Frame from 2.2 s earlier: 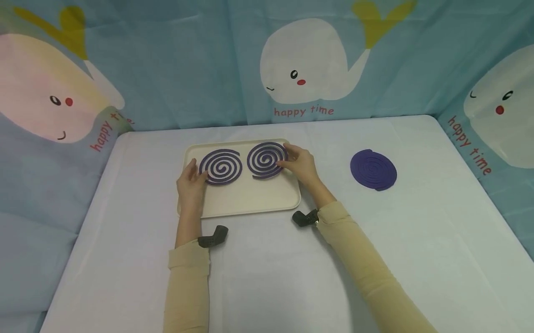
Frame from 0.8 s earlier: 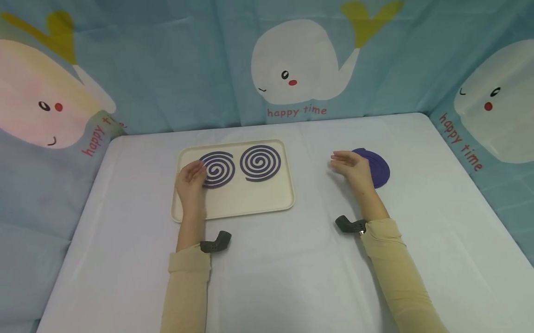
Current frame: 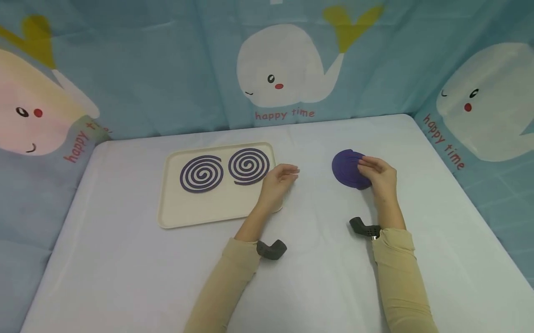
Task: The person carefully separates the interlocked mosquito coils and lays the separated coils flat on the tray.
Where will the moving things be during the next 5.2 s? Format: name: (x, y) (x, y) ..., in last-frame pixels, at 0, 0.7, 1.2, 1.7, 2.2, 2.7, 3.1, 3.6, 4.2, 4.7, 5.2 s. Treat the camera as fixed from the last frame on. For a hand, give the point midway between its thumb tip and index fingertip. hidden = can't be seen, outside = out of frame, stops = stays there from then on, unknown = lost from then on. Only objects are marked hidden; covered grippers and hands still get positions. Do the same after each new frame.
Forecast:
purple spiral mosquito coil: (351, 169) (355, 169) (348, 168) (352, 171) (349, 165) (327, 167) (325, 169) (327, 175) stops
purple spiral mosquito coil: (352, 169) (356, 169) (349, 168) (353, 171) (350, 165) (328, 167) (326, 169) (329, 175) stops
left hand: (291, 172) (327, 174) (322, 175) (323, 177) (318, 174) (311, 169) (309, 171) (312, 173) (313, 174) (309, 173) (308, 174)
right hand: (357, 163) (372, 164) (367, 167) (363, 167) (363, 160) (340, 164) (331, 170) (328, 176) stops

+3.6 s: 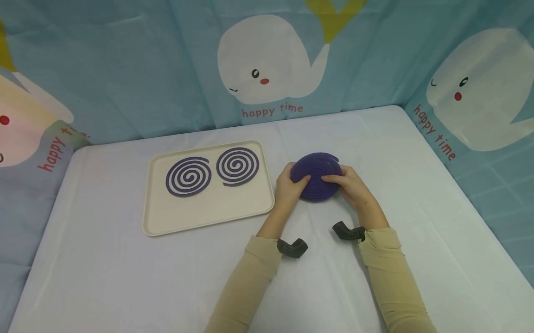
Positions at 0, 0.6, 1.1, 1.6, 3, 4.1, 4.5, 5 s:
left hand: (303, 171) (303, 172) (299, 171) (298, 172) (296, 164) (294, 169) stops

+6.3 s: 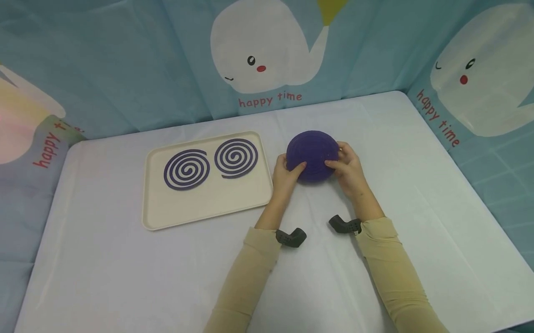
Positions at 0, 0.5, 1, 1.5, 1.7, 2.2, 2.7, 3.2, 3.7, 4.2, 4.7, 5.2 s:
purple spiral mosquito coil: (312, 156) (310, 162) (308, 163) (309, 161) (310, 156) (308, 158) (305, 159) (305, 161) (305, 163) (306, 164) stops
purple spiral mosquito coil: (314, 156) (312, 162) (310, 163) (310, 161) (312, 156) (309, 158) (307, 159) (307, 162) (307, 164) (308, 165) stops
right hand: (323, 155) (315, 157) (313, 159) (314, 158) (317, 157) (315, 159) (317, 159) (320, 156) (325, 153) (321, 159) stops

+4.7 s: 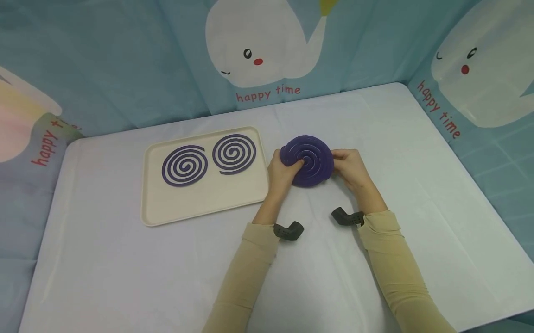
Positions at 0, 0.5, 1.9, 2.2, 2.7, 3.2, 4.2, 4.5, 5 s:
purple spiral mosquito coil: (306, 160) (306, 162) (315, 145) (314, 144) (308, 142) (312, 147) (314, 147) (315, 148) (310, 149)
purple spiral mosquito coil: (308, 161) (309, 163) (318, 145) (317, 144) (311, 142) (315, 147) (316, 147) (317, 148) (312, 149)
right hand: (319, 159) (319, 158) (331, 147) (328, 147) (321, 148) stops

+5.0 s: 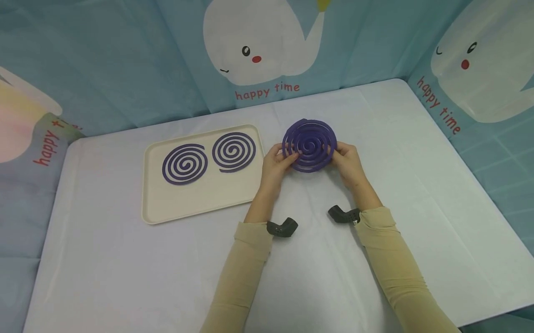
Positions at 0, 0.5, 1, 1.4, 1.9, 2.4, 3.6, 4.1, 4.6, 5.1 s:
purple spiral mosquito coil: (309, 146) (307, 147) (306, 148) (305, 148) (305, 147) (306, 151) (315, 157) (313, 159) (312, 160) (294, 164)
purple spiral mosquito coil: (311, 146) (311, 147) (309, 147) (311, 148) (310, 146) (310, 151) (319, 158) (317, 159) (319, 159) (321, 160)
left hand: (291, 150) (289, 149) (287, 146) (285, 146) (286, 145) (288, 151) (299, 158) (296, 157) (295, 156) (276, 161)
right hand: (319, 148) (318, 149) (321, 148) (324, 148) (322, 144) (326, 147) stops

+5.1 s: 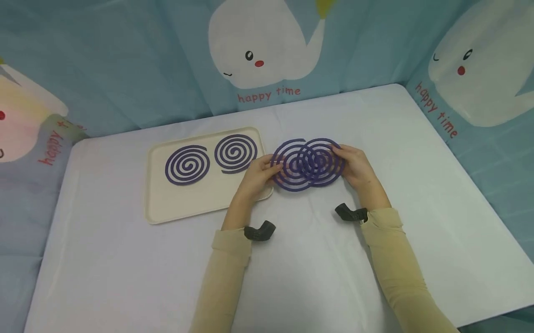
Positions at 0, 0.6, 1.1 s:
purple spiral mosquito coil: (295, 166) (206, 191) (188, 198)
purple spiral mosquito coil: (321, 162) (294, 173) (262, 179)
left hand: (277, 162) (184, 187) (165, 193)
right hand: (328, 147) (297, 158) (264, 162)

